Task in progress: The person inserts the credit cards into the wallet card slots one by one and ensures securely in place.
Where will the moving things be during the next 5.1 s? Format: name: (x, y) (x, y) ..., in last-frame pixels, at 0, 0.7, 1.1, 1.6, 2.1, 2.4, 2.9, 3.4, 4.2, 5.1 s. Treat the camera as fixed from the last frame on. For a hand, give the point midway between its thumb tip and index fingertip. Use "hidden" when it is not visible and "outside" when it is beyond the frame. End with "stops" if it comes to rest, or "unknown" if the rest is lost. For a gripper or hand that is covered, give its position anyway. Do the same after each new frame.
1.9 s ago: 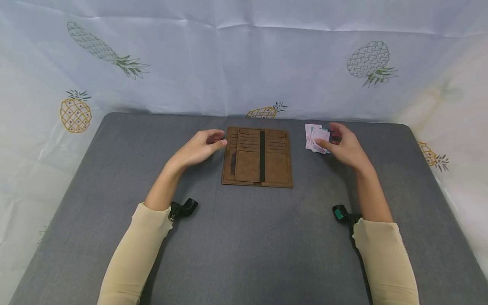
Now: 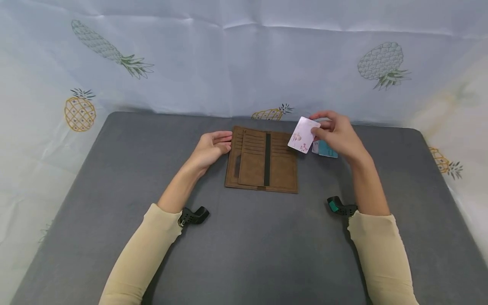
pink floral card: (303, 135) (288, 140) (285, 143) (283, 148) (281, 152) (281, 154) (280, 156) (283, 158) stops
blue VIP card: (327, 147) (327, 147) (327, 147) (327, 147) (327, 147) (327, 147) (327, 147) (327, 147) (328, 144) (322, 137)
right hand: (313, 123) (296, 130) (291, 133) (289, 139) (285, 147) (284, 152) (285, 156) (292, 147) (333, 137) (337, 126)

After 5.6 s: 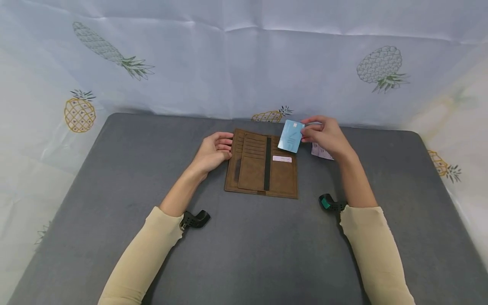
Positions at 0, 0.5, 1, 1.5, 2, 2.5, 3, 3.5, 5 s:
blue VIP card: (291, 136) (275, 135) (263, 140) (259, 144) (258, 147) (255, 152) (255, 156) stops
right hand: (304, 125) (285, 124) (275, 131) (271, 134) (268, 139) (264, 148) (263, 157) (264, 155) (334, 134)

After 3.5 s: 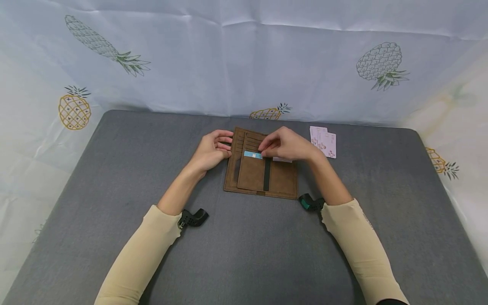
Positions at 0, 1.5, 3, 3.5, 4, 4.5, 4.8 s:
pink floral card: (327, 145) (327, 145) (303, 136) (284, 140) (283, 143) (282, 145) (283, 147)
right hand: (262, 153) (333, 132) (313, 123) (293, 127) (292, 133) (290, 137) (289, 140)

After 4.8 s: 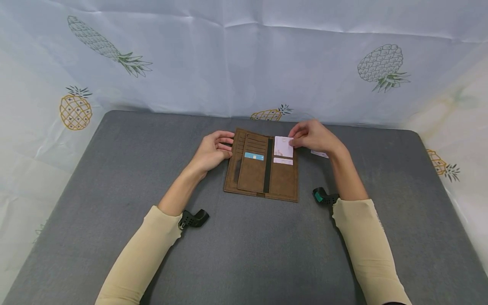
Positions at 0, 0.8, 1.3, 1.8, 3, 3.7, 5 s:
pink floral card: (320, 149) (320, 149) (320, 149) (320, 149) (320, 143) (318, 140) (260, 137)
right hand: (291, 141) (291, 150) (291, 150) (304, 136) (324, 135) (327, 128) (272, 128)

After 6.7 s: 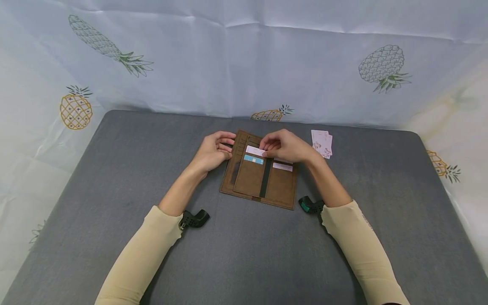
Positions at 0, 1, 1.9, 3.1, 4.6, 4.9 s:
pink floral card: (320, 142) (320, 142) (323, 141) (306, 135) (285, 146) (285, 148)
right hand: (262, 153) (312, 128) (329, 139) (315, 125) (291, 139) (291, 144)

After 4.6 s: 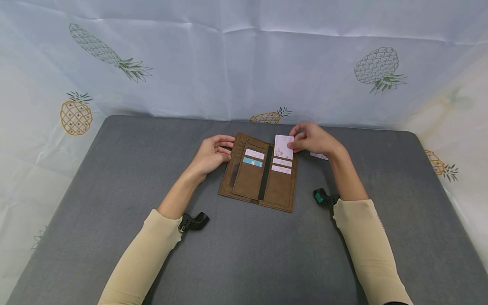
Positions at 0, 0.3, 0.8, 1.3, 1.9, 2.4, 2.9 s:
right hand: (289, 140) (290, 145) (290, 151) (289, 154) (304, 139) (324, 136) (323, 142)

